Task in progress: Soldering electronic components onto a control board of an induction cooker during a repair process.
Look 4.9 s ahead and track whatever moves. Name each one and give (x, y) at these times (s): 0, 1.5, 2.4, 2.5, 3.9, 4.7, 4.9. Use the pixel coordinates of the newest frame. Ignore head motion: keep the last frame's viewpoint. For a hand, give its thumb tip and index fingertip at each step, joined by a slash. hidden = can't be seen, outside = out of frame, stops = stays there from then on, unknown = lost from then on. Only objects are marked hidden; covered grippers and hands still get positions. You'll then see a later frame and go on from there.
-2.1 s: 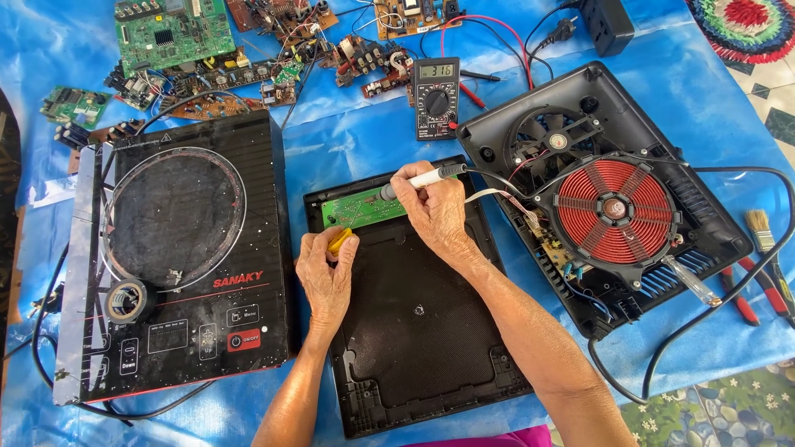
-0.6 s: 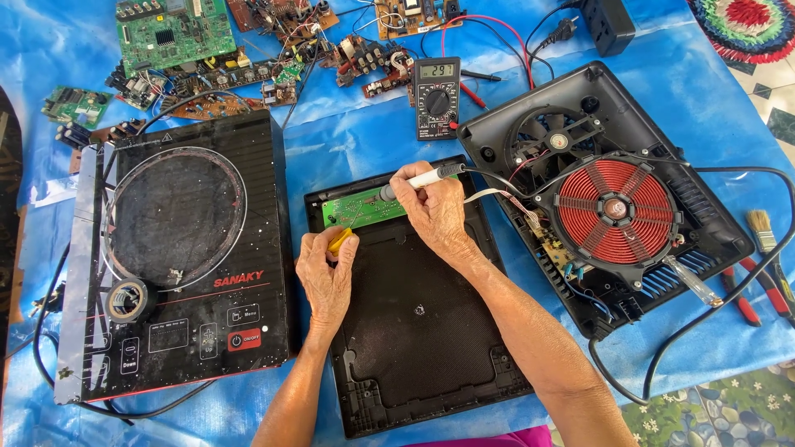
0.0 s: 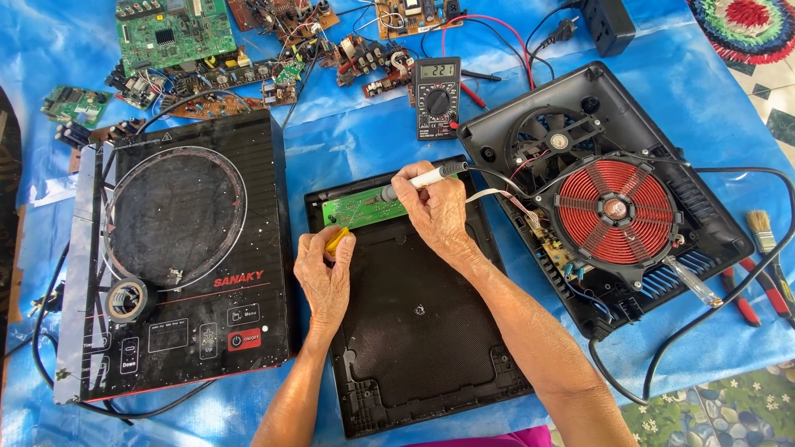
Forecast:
left hand: (349, 237)/(341, 229) (352, 237)/(342, 230) (353, 238)/(343, 229) (353, 238)/(343, 230) (352, 238)/(341, 229) (364, 240)/(342, 226) (365, 240)/(343, 225)

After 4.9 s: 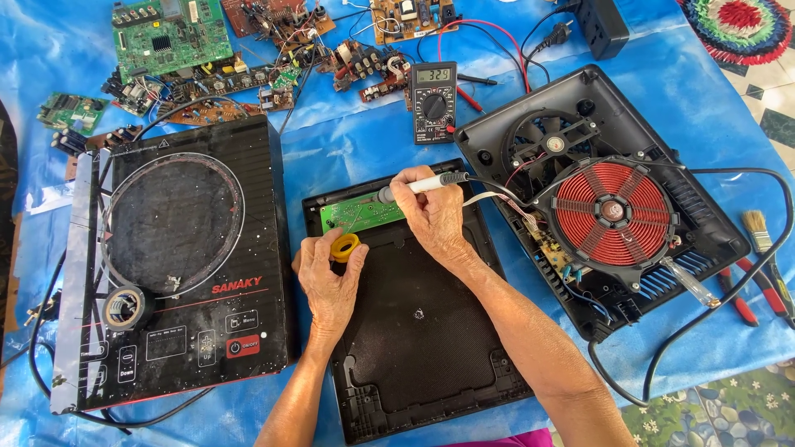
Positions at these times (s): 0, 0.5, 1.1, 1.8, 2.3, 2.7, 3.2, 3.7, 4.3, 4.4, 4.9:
yellow solder wire spool: (344, 246) (342, 244) (340, 237) (337, 235) stops
left hand: (364, 244)/(341, 229) (359, 244)/(341, 242) (355, 247)/(339, 237) (348, 240)/(336, 236) (345, 241)/(332, 235) stops

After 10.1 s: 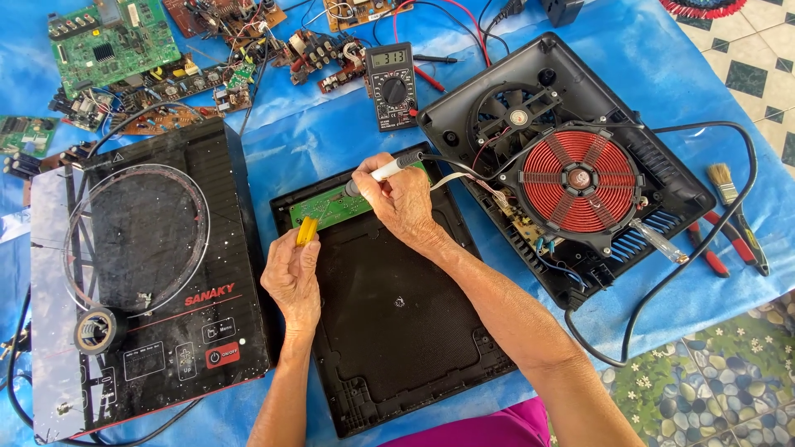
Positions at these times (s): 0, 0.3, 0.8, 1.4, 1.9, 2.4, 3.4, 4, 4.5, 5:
white soldering iron: (375, 175) (375, 176) (382, 171) (389, 165) (403, 156) (396, 162) (395, 163) (395, 163) (400, 161) (407, 158)
yellow solder wire spool: (307, 231) (306, 232) (308, 232) (319, 233) (324, 220) (321, 221) (321, 222) (322, 223) stops
left hand: (315, 238)/(308, 231) (314, 239)/(308, 231) (315, 240)/(308, 231) (330, 241)/(317, 232) (331, 229)/(322, 221) (326, 230)/(318, 223) (329, 229)/(319, 222) (329, 230)/(320, 223) (330, 230)/(319, 224) (335, 231)/(326, 226)
right hand: (359, 173)/(360, 178) (358, 173)/(358, 179) (365, 166)/(368, 173) (370, 159)/(376, 166) (383, 149)/(388, 160) (376, 156)/(381, 165) (376, 156)/(380, 166) (377, 157)/(381, 167) (380, 155)/(384, 165) (388, 150)/(390, 164)

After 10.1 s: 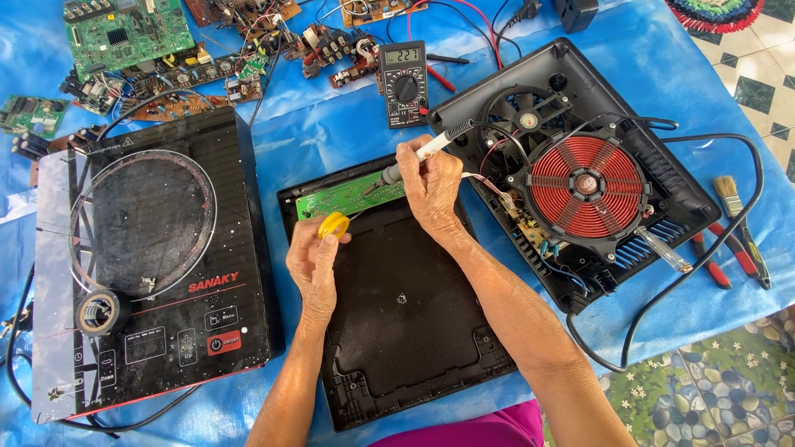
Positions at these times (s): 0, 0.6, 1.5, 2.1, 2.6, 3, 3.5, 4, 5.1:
left hand: (333, 230)/(342, 227) (335, 224)/(340, 222) (319, 226)/(336, 225) (321, 224)/(340, 224) (316, 225)/(338, 224) (316, 224)/(338, 223) (316, 226)/(338, 221) (315, 226)/(335, 219) (310, 227)/(325, 214)

